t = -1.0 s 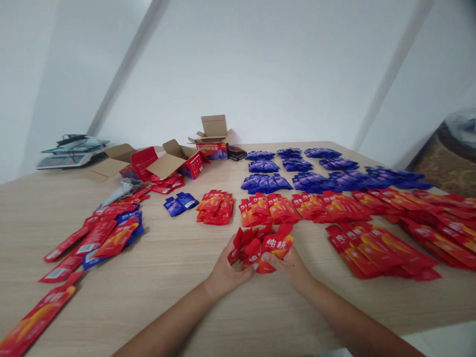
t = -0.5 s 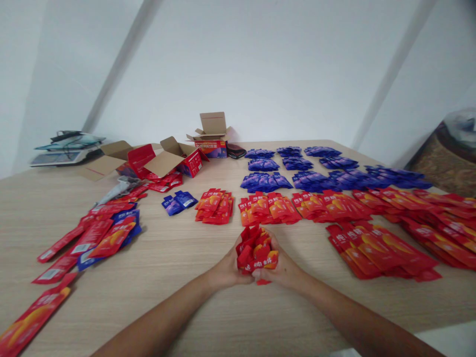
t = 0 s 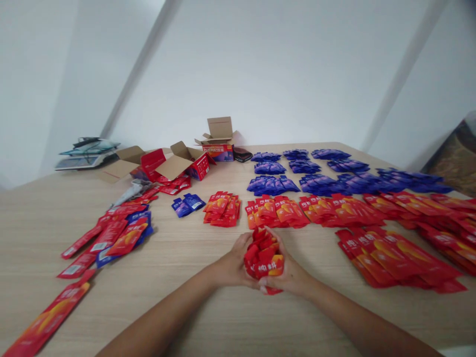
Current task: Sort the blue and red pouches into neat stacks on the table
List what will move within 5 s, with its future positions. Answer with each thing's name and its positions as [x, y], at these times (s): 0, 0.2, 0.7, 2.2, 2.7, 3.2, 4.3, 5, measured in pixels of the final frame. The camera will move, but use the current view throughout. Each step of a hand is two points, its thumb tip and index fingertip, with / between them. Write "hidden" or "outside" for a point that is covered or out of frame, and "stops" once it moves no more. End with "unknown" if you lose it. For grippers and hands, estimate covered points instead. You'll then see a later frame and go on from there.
pair of red pouches: [128, 237] [128, 237] [128, 237] [131, 220] hidden hidden [231, 237] [246, 265]
left hand: [266, 296]/[268, 245] [265, 279]/[259, 240] [275, 282]/[257, 233] [136, 229]/[124, 223] unknown
right hand: [262, 285]/[265, 232] [262, 277]/[262, 238] [258, 278]/[265, 232] [261, 267]/[269, 241] [260, 267]/[268, 241] [259, 269]/[268, 239] [258, 268]/[266, 237] [267, 250]/[264, 238]

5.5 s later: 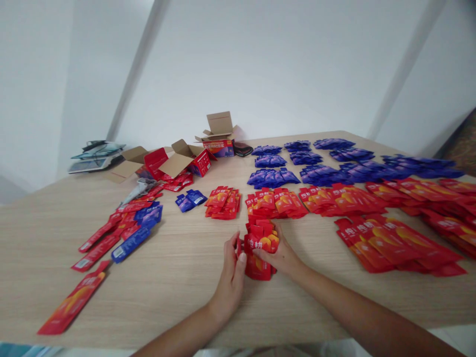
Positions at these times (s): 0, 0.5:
left hand: [243, 253]/[240, 233] [260, 269]/[241, 229]

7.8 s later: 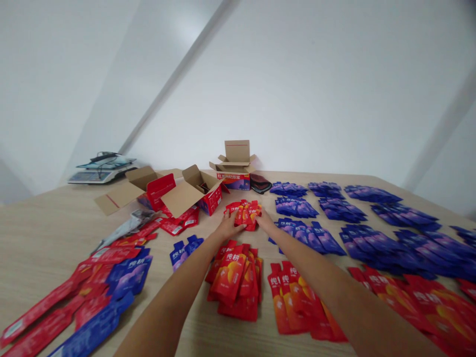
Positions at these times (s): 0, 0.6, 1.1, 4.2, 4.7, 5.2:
left hand: [247, 227]/[238, 211] [248, 231]/[242, 209] [248, 229]/[241, 207] [235, 217]/[234, 210] [228, 218]/[228, 214] [222, 219]/[222, 215]

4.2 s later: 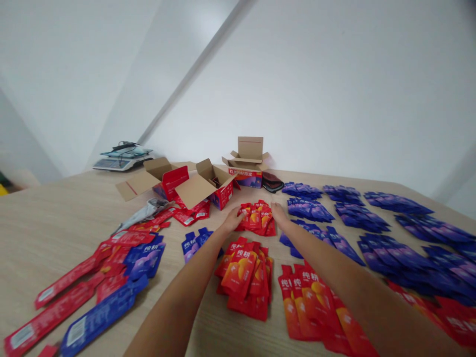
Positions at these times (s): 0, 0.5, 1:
left hand: [246, 213]/[245, 206] [239, 213]/[239, 210] [233, 214]/[233, 210]

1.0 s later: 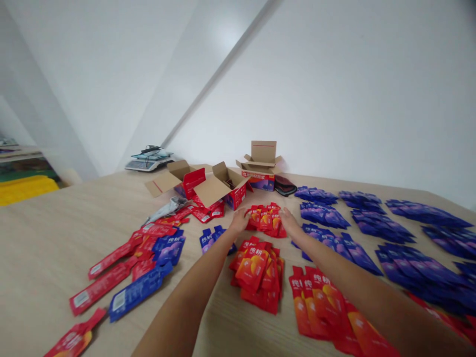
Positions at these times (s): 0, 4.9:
small set of blue pouches: [213, 238] [245, 308]
left hand: [246, 213]/[246, 210] [180, 249]/[173, 246]

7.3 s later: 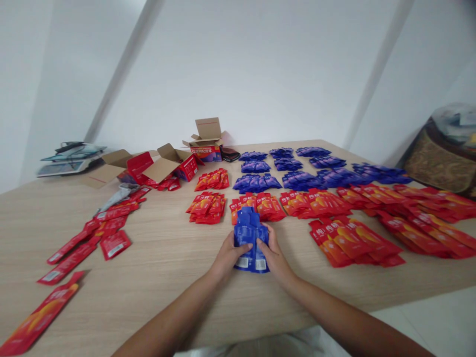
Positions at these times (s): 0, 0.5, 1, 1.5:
small set of blue pouches: [251, 241] [247, 242] [238, 229] [242, 237]
left hand: [252, 244]/[245, 227] [244, 240]/[236, 227] unknown
right hand: [259, 238]/[262, 227] [259, 240]/[257, 237] [241, 245]/[242, 231] [244, 248]/[249, 226]

